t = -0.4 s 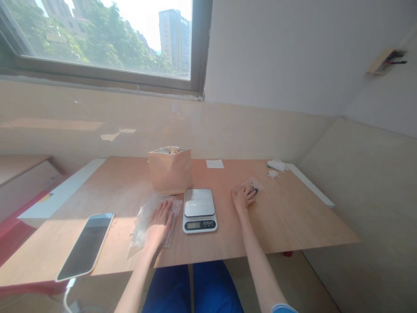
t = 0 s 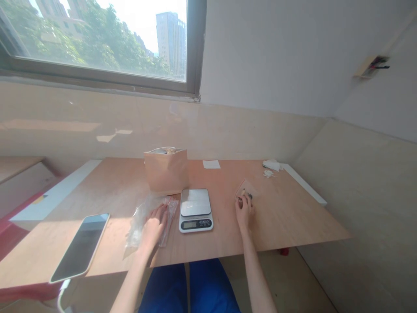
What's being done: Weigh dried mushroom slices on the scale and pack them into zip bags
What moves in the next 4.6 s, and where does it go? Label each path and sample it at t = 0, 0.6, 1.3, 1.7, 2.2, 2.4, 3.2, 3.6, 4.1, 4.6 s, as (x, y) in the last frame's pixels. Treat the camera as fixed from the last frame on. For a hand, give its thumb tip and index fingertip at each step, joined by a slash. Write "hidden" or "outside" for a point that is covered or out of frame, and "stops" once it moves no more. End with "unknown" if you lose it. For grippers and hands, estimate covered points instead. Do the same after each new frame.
clear zip bag with red seal: (246, 193) (202, 224) (185, 224) (190, 228) (184, 232) (187, 233) (178, 225) (180, 223) (174, 221) (156, 216)
bunch of dried mushroom slices: (246, 199) (203, 230) (195, 229) (190, 228) (180, 232) (179, 232) (179, 227) (183, 221) (190, 215) (199, 216)
left hand: (165, 212)/(167, 206) (199, 221)/(193, 231) (186, 217)/(186, 227) (174, 220)/(170, 233) (175, 222)/(185, 214) (170, 220)/(182, 213) (163, 218)/(172, 214) (167, 215)/(173, 209) (159, 210)/(168, 204) (142, 203)/(148, 203)
right hand: (239, 200)/(236, 198) (214, 207)/(212, 204) (186, 222)/(186, 234) (209, 213)/(215, 223) (201, 215)/(201, 222) (203, 214)/(200, 213) (178, 223)/(178, 218) (172, 218)/(174, 216) (184, 208)/(187, 214) (201, 206)/(201, 208)

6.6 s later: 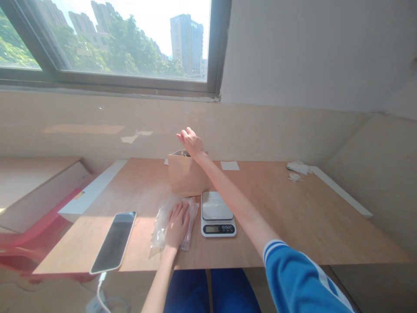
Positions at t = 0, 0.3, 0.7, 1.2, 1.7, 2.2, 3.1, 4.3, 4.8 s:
left hand: (186, 214)/(188, 205) (187, 213)/(188, 205) (186, 213)/(187, 206) (186, 213)/(187, 206) (185, 213)/(187, 207) (185, 213)/(188, 207) (198, 152)/(197, 152) unknown
right hand: (178, 135)/(182, 140) (183, 144)/(183, 149) (230, 202)/(222, 202) (242, 223)/(235, 222) (231, 229)/(223, 231) (239, 223)/(231, 224) (260, 214)/(255, 214) stops

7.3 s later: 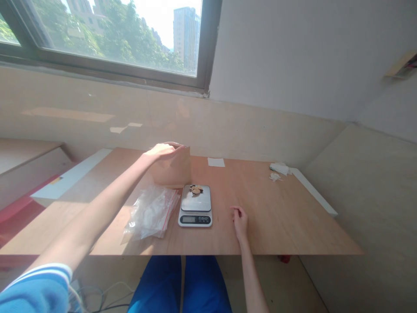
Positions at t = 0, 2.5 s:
left hand: (184, 147)/(180, 151) (173, 153)/(174, 153)

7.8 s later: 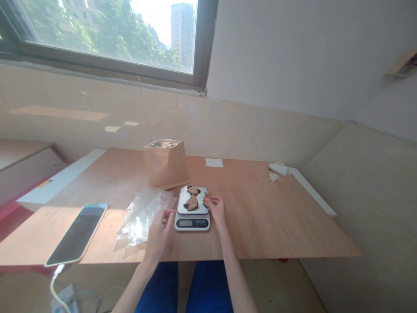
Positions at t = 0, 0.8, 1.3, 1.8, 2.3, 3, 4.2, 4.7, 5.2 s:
clear zip bag with red seal: (149, 215) (168, 211) (181, 208) (166, 217) (161, 211) (171, 211) (168, 211) (169, 211) (173, 214)
broad dried mushroom slice: (192, 203) (192, 203) (192, 203) (192, 203) (192, 203) (192, 203) (191, 203) (192, 206) (179, 205)
narrow dried mushroom slice: (207, 200) (204, 199) (204, 199) (204, 199) (203, 199) (197, 203) (167, 213) (170, 215) (171, 216)
right hand: (207, 197)/(210, 198) (218, 216)/(214, 216) (177, 225)/(174, 228) (199, 223)/(195, 233) (202, 202)/(200, 192) (194, 200)/(197, 195) (192, 200)/(187, 195) (194, 208)/(191, 202) (178, 204)/(180, 200)

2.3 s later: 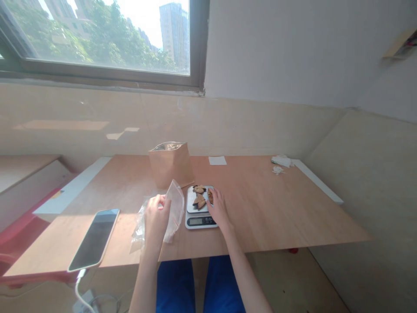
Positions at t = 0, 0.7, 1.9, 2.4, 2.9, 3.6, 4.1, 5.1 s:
clear zip bag with red seal: (173, 211) (181, 210) (179, 210) (180, 210) (184, 213) (183, 215) stops
round dried mushroom slice: (199, 190) (199, 190) (199, 190) (199, 190) (199, 190) (198, 190) (201, 195) (187, 211)
broad dried mushroom slice: (199, 202) (199, 202) (200, 201) (200, 204) (189, 204) (182, 215) stops
narrow dried mushroom slice: (210, 197) (206, 200) (179, 213) (181, 214) (182, 215) hidden hidden hidden
left hand: (168, 198)/(166, 208) (176, 203)/(177, 207) (167, 199)/(170, 204) (167, 201)/(172, 199) (175, 203)/(178, 200) (171, 201)/(170, 210) (174, 203)/(174, 214) (174, 205)/(174, 213)
right hand: (209, 200)/(207, 190) (202, 199)/(205, 193) (200, 198)/(195, 194) (202, 207)/(199, 201) (188, 204)/(189, 200) (200, 195)/(195, 190) (201, 198)/(205, 193) (197, 201)/(189, 194)

